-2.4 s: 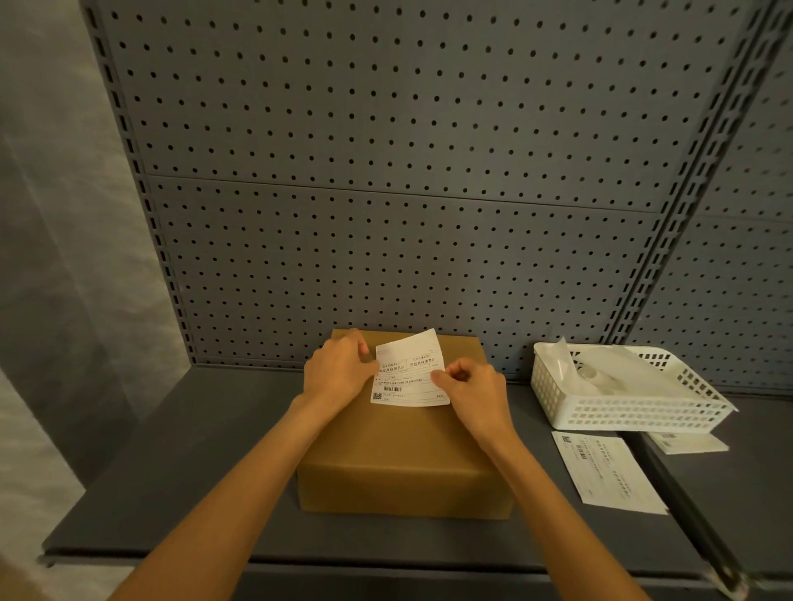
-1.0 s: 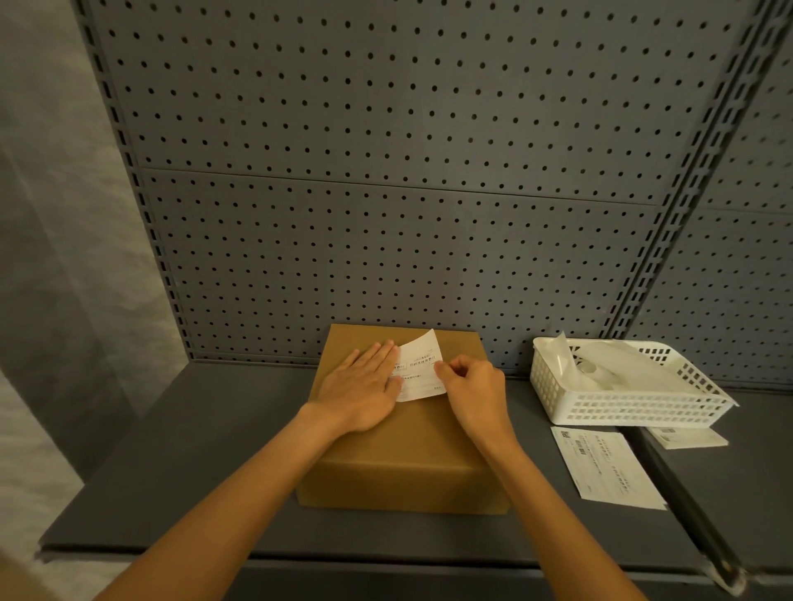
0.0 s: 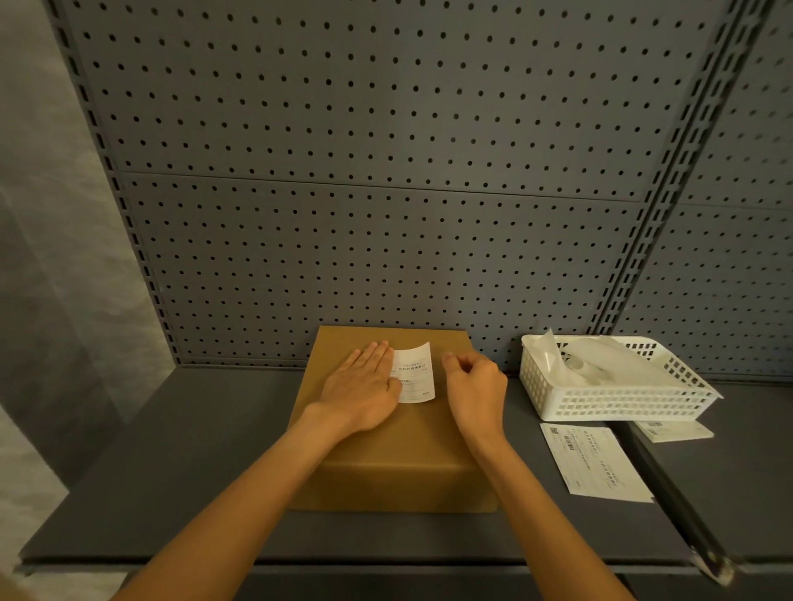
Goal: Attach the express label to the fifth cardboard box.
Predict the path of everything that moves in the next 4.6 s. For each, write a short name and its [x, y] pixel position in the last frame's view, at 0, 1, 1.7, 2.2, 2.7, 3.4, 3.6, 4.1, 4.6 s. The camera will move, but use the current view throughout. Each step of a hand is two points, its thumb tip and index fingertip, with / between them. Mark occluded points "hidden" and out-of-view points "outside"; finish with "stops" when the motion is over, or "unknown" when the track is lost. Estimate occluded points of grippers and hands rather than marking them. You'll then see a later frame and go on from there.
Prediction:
left hand: [396, 371]/[391, 339] [365, 362]/[368, 334] [364, 364]/[367, 335] [368, 406]/[374, 361] [366, 412]/[373, 369] [374, 420]/[399, 386] [339, 416]/[370, 385] [339, 417]/[370, 384] [401, 365]/[390, 335]
right hand: [451, 353]/[448, 377] [454, 345]/[449, 368] [429, 371]/[429, 345] [439, 372]/[439, 346] [385, 389]/[386, 358] [432, 388]/[431, 357] [432, 387]/[429, 358] [427, 377]/[417, 350] [442, 376]/[432, 349]

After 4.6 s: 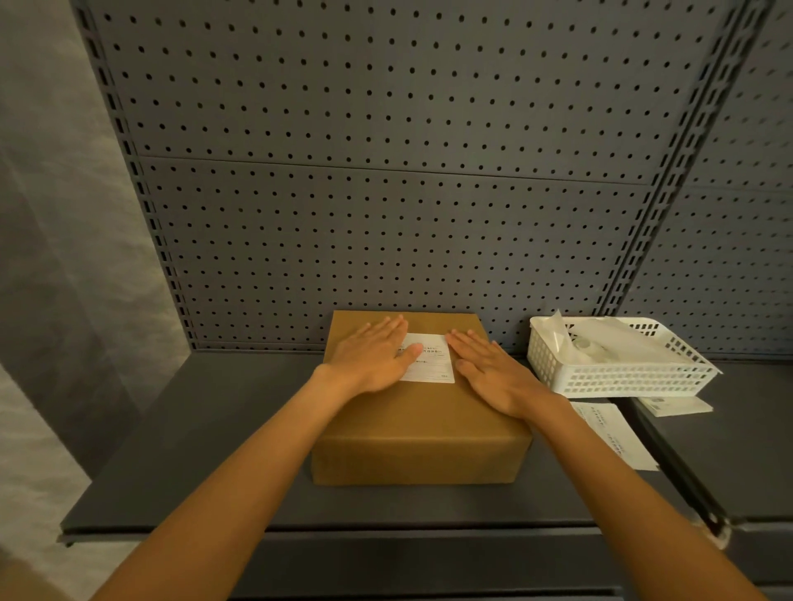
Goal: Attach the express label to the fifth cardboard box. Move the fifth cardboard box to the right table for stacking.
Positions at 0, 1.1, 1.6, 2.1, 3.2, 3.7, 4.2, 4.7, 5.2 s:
white express shipping label: [420, 358] [416, 359] [502, 303] outside hidden hidden outside outside outside
brown cardboard box: [416, 398] [417, 399] [494, 335] outside hidden hidden outside outside outside
left hand: [418, 345]/[405, 317] [357, 380]/[359, 390] [409, 329]/[404, 310] outside unknown
right hand: [457, 356]/[446, 331] [488, 389]/[480, 403] [591, 381]/[581, 363] outside unknown

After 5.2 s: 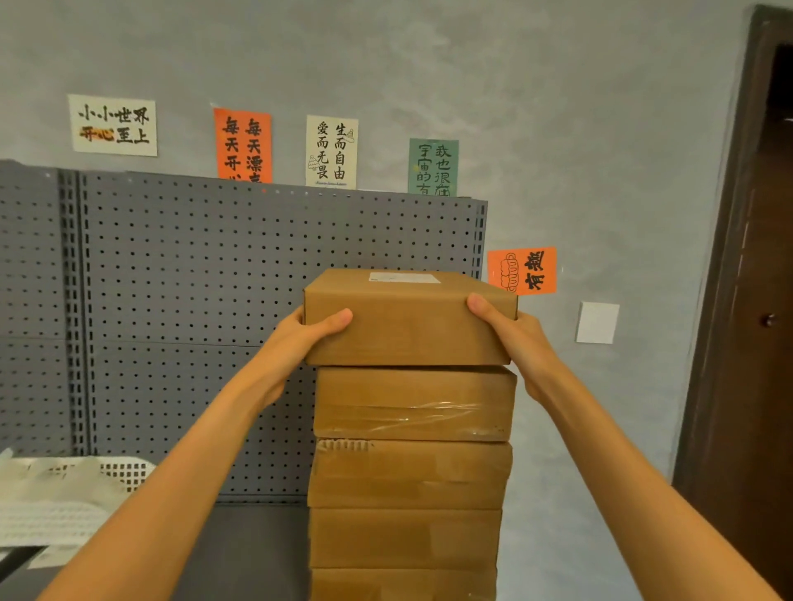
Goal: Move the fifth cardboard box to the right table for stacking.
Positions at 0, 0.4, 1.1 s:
white express shipping label: [404, 278] [408, 288] [416, 289]
brown cardboard box: [409, 317] [417, 327] [423, 328]
right hand: [470, 295]/[475, 299] [475, 303]/[478, 307] [483, 309]/[485, 312]

